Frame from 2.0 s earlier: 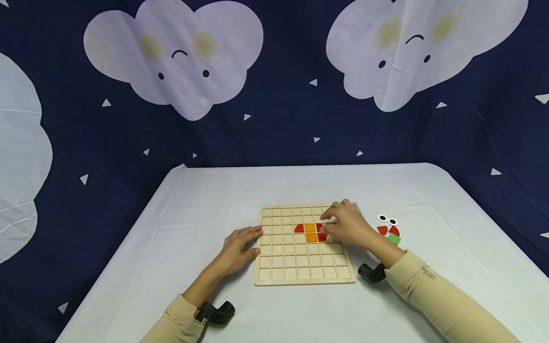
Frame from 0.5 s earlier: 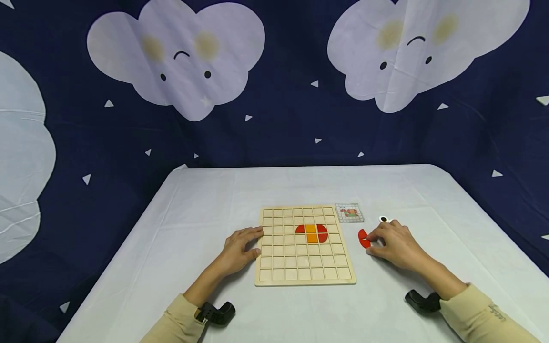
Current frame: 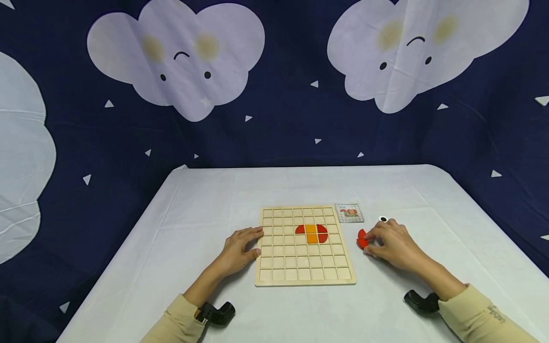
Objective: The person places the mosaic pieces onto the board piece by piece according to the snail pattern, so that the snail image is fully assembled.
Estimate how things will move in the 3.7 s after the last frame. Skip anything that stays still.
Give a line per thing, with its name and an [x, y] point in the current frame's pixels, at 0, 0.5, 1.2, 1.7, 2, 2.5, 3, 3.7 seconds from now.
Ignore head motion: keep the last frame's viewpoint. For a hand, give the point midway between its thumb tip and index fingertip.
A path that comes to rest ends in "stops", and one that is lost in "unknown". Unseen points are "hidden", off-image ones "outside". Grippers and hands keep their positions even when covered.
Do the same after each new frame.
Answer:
red quarter-circle mosaic piece: [363, 243] [330, 241] [301, 234] stops
right hand: [366, 246] [334, 243] [304, 238] [303, 240] [303, 241] [307, 236] [347, 230] [378, 253]

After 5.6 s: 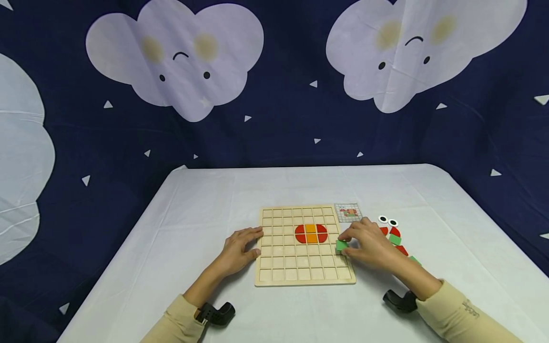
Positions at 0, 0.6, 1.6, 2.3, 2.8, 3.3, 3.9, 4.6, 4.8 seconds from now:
green square mosaic piece: [341, 246] [316, 248] stops
right hand: [342, 247] [316, 251] [325, 247] [384, 247] [402, 251] stops

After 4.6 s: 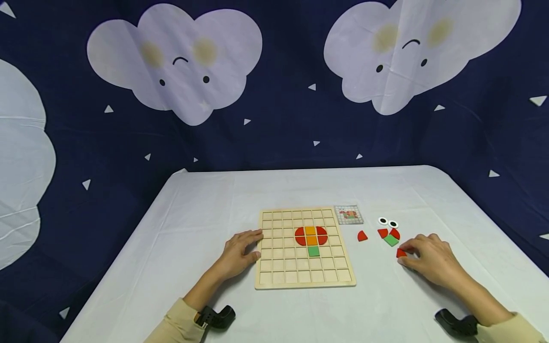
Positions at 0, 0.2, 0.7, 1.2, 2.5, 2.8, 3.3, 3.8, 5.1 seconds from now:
red quarter-circle mosaic piece: [401, 253] [401, 254] [375, 248] [335, 246] [325, 251] stops
green square mosaic piece: [415, 264] [415, 264] [415, 264] [415, 264] [415, 264] [415, 264] [416, 264] [416, 265] [379, 249]
right hand: [401, 256] [400, 256] [375, 249] [336, 249] [330, 250] [353, 247] [392, 254] [408, 268] [380, 253]

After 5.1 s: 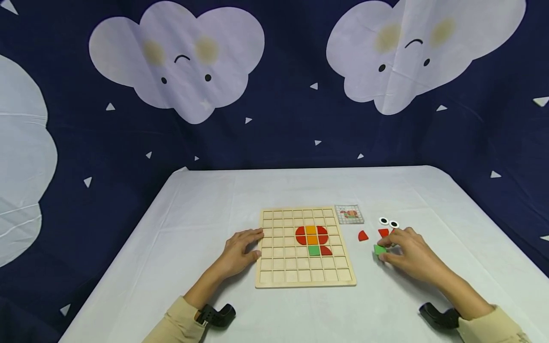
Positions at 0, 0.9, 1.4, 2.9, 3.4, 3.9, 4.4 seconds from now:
green square mosaic piece: [380, 250] [311, 247] [302, 250] stops
right hand: [380, 253] [311, 250] [301, 253] [359, 237] [365, 239] stops

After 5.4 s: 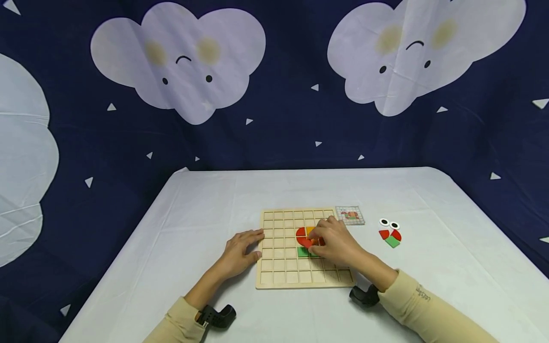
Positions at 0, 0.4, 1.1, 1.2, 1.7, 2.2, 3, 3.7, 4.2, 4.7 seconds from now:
red quarter-circle mosaic piece: [307, 243] [293, 250] stops
green square mosaic piece: [393, 241] [393, 241] [393, 241] [393, 241] [393, 241] [393, 241] [393, 241] [390, 241] [371, 240] [322, 235]
right hand: [310, 247] [296, 254] [294, 256] [294, 255] [312, 245] [366, 238] [400, 248] [392, 244] [373, 240] [322, 237]

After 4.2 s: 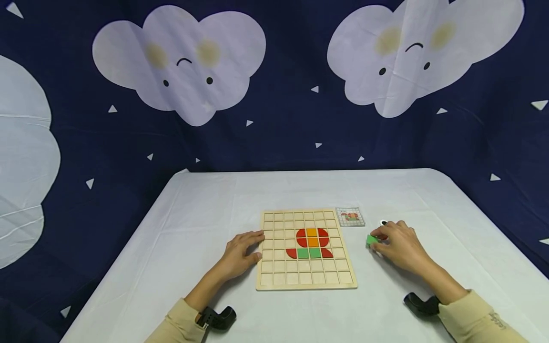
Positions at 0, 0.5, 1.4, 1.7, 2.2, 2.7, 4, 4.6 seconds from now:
green square mosaic piece: [371, 241] [322, 236] [291, 241] stops
right hand: [373, 241] [322, 238] [290, 242] [290, 244] [298, 239] [344, 231] [397, 237] [396, 236]

